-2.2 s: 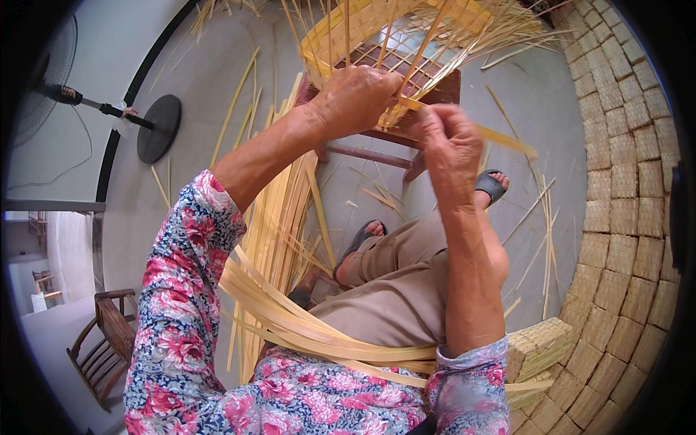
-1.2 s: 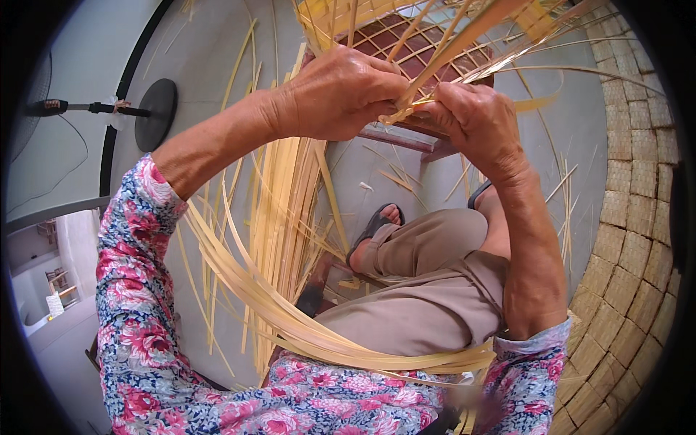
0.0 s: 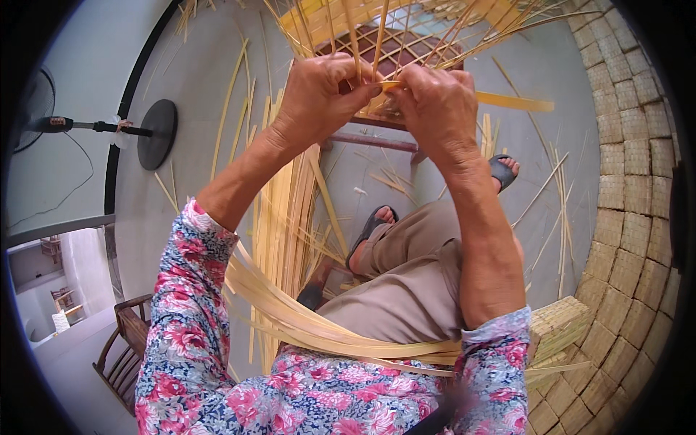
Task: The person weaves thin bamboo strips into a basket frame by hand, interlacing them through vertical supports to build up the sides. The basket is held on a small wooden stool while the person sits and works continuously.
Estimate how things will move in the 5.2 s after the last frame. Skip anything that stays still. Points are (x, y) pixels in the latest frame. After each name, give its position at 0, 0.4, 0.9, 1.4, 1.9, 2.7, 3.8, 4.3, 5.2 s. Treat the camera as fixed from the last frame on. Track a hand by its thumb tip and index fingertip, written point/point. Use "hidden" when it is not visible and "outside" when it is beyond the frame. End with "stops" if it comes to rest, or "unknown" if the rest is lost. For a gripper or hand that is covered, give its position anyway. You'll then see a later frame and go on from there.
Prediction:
unfinished woven bamboo basket: (397, 33) (401, 30) (400, 26) (394, 25) (395, 28) (400, 31) (367, 51) (376, 55) (372, 44)
long flat yellow bamboo strip: (484, 98) (470, 79) (467, 117) (466, 179) (482, 198) (506, 71) (416, 87) (417, 83) (474, 92)
left hand: (377, 89)/(376, 79) (363, 90)/(357, 88) (367, 88)/(363, 82) (365, 88)/(362, 82) (366, 86)/(360, 81) (361, 80)/(357, 79) (274, 103)/(273, 88) (287, 92)/(283, 89) (284, 91)/(279, 85)
right hand: (393, 88)/(408, 88) (445, 88)/(438, 81) (462, 65)/(452, 69) (434, 67)/(421, 66) (479, 59)/(461, 62) (477, 69)/(457, 57) (470, 84)/(462, 84) (457, 74)/(451, 74) (444, 71)/(442, 70)

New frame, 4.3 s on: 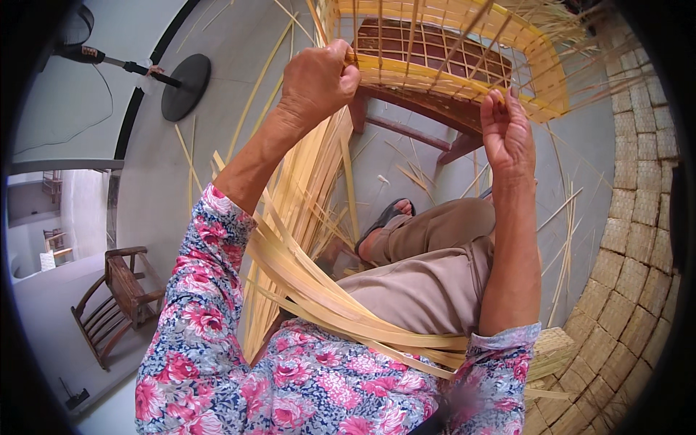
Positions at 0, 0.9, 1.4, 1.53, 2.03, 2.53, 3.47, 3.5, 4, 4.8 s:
unfinished woven bamboo basket: (440, 52) (439, 42) (445, 36) (445, 36) (442, 26) (449, 34) (404, 39) (399, 41) (403, 34) (408, 36)
long flat yellow bamboo strip: (473, 89) (524, 111) (552, 138) (556, 138) (575, 187) (613, 160) (545, 131) (543, 129) (548, 151) (510, 219)
left hand: (345, 66)/(341, 62) (343, 64)/(338, 57) (450, 86)/(459, 74) (457, 83)/(457, 75) (460, 77)/(457, 68) (465, 57)/(461, 53) (385, 90)/(397, 69) (382, 95)/(396, 72) (453, 88)/(452, 81) (454, 89)/(447, 80)
right hand: (509, 90)/(503, 89) (498, 84)/(496, 83) (503, 96)/(505, 92) (503, 101)/(508, 94) (485, 63)/(480, 47) (495, 76)/(493, 76) (489, 102)/(488, 105) (489, 104)/(490, 106) (506, 117)/(508, 113) (514, 91)/(509, 84)

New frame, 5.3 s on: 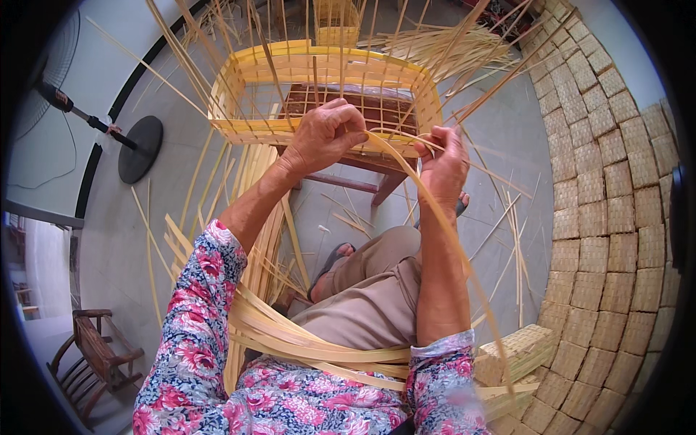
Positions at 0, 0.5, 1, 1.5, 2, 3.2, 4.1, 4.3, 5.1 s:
unfinished woven bamboo basket: (324, 98) (326, 100) (318, 97) (300, 97) (305, 90) (285, 114) (290, 116) (288, 114) (299, 86)
long flat yellow bamboo strip: (446, 226) (451, 139) (490, 162) (454, 188) (471, 193) (448, 153) hidden hidden (403, 111)
left hand: (366, 137)/(358, 131) (362, 118)/(361, 118) (339, 115)/(339, 114) (285, 140)/(283, 128) (357, 153)/(359, 144) (328, 215)/(327, 210) (331, 229)/(347, 222) (336, 226)/(347, 217) (312, 154)/(308, 150)
right hand: (451, 129)/(439, 127) (457, 137)/(439, 135) (431, 124)/(449, 113) (372, 156)/(378, 160) (377, 155)/(376, 151) (358, 201)/(372, 193) (363, 216)/(381, 205) (366, 207)/(380, 199) (393, 124)/(388, 117)

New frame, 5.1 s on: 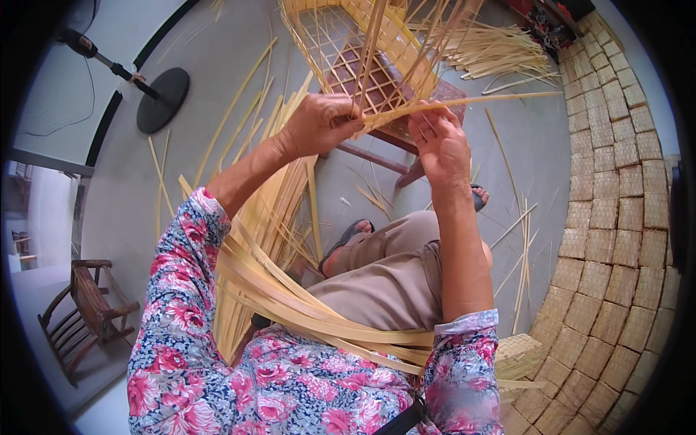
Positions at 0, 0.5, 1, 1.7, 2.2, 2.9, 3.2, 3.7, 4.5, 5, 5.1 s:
unfinished woven bamboo basket: (357, 54) (356, 49) (356, 49) (361, 47) (360, 45) (364, 47) (362, 47) (360, 66) (357, 61) (385, 58) (393, 59)
long flat yellow bamboo strip: (457, 101) (442, 193) (443, 228) (459, 212) (493, 104) (484, 87) (482, 74) (454, 100) (441, 114) (446, 118) (447, 119)
left hand: (360, 124)/(357, 120) (359, 136)/(355, 126) (356, 134)/(357, 123) (357, 129)/(356, 121) (360, 119)/(361, 113) (363, 126)/(364, 120) (356, 127)/(358, 118) (331, 133)/(344, 111) (305, 116)/(281, 80) (327, 63)/(315, 39) (330, 54)/(329, 35)
right hand: (442, 111)/(437, 103) (389, 124)/(372, 105) (396, 114)/(404, 88) (455, 99)/(439, 86) (489, 105)/(474, 102) (489, 101)/(465, 98) (478, 119)/(453, 82) (446, 96)/(433, 88) (426, 101)/(416, 108) (437, 103)/(422, 106) (440, 104)/(425, 107)

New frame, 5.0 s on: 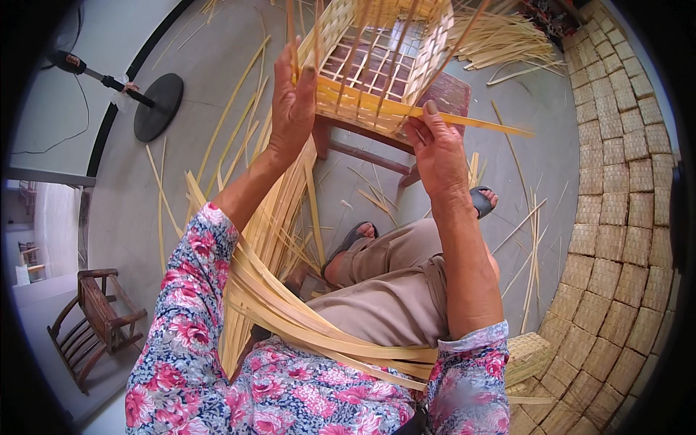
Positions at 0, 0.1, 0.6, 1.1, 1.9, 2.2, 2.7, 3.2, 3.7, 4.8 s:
unfinished woven bamboo basket: (375, 57) (384, 58) (398, 68) (396, 63) (403, 61) (393, 51) (395, 55) (388, 57) (373, 61) (385, 72)
long flat yellow bamboo strip: (446, 117) (448, 119) (455, 130) (450, 127) (458, 119) (456, 123) (471, 134) (465, 134) (484, 169) hidden
left hand: (313, 68)/(300, 42) (315, 58)/(314, 37) (320, 61)/(326, 51) (323, 60)/(330, 46) (384, 155)/(386, 143) (408, 120)/(415, 85) (401, 112)/(397, 110) (384, 106)/(382, 104) (377, 141)/(380, 131) (366, 159)/(377, 145)
right hand: (435, 103)/(420, 105) (439, 103)/(424, 107) (442, 116)/(433, 115) (446, 115)/(435, 117) (457, 109)/(446, 111) (442, 110)/(430, 113) (424, 110)/(416, 115) (401, 128)/(416, 130) (408, 136)/(410, 137) (389, 152)/(401, 147)

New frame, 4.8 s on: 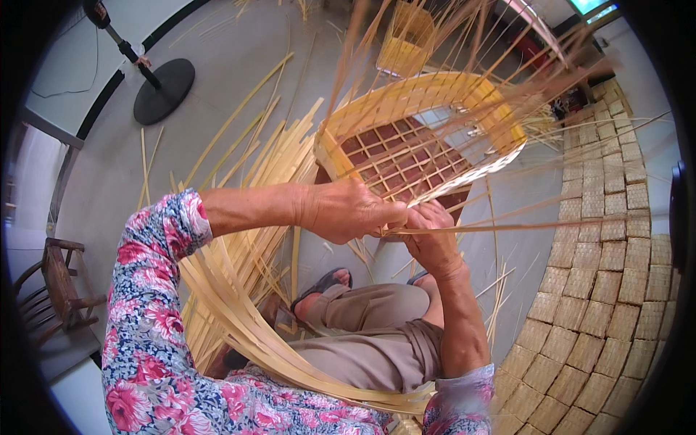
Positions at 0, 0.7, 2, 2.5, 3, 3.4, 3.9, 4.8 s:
unfinished woven bamboo basket: (413, 147) (427, 155) (441, 158) (446, 157) (450, 155) (452, 159) (432, 155) (432, 145)
long flat yellow bamboo strip: hidden (448, 204) (428, 293) (431, 290) (476, 210) (444, 197) (436, 197) (424, 187)
left hand: (372, 232)/(388, 224) (383, 215)/(381, 206) (385, 216)/(386, 202) (385, 210)/(387, 202) (388, 201)/(385, 194) (385, 187)/(378, 181) (341, 168)/(340, 165) (344, 141)/(320, 108)
right hand: (393, 225)/(406, 225) (420, 218)/(427, 223) (450, 215)/(449, 207) (467, 214)/(454, 213) (493, 222)/(484, 218) (463, 223)/(469, 197) (462, 197)/(459, 199) (451, 191)/(450, 194)

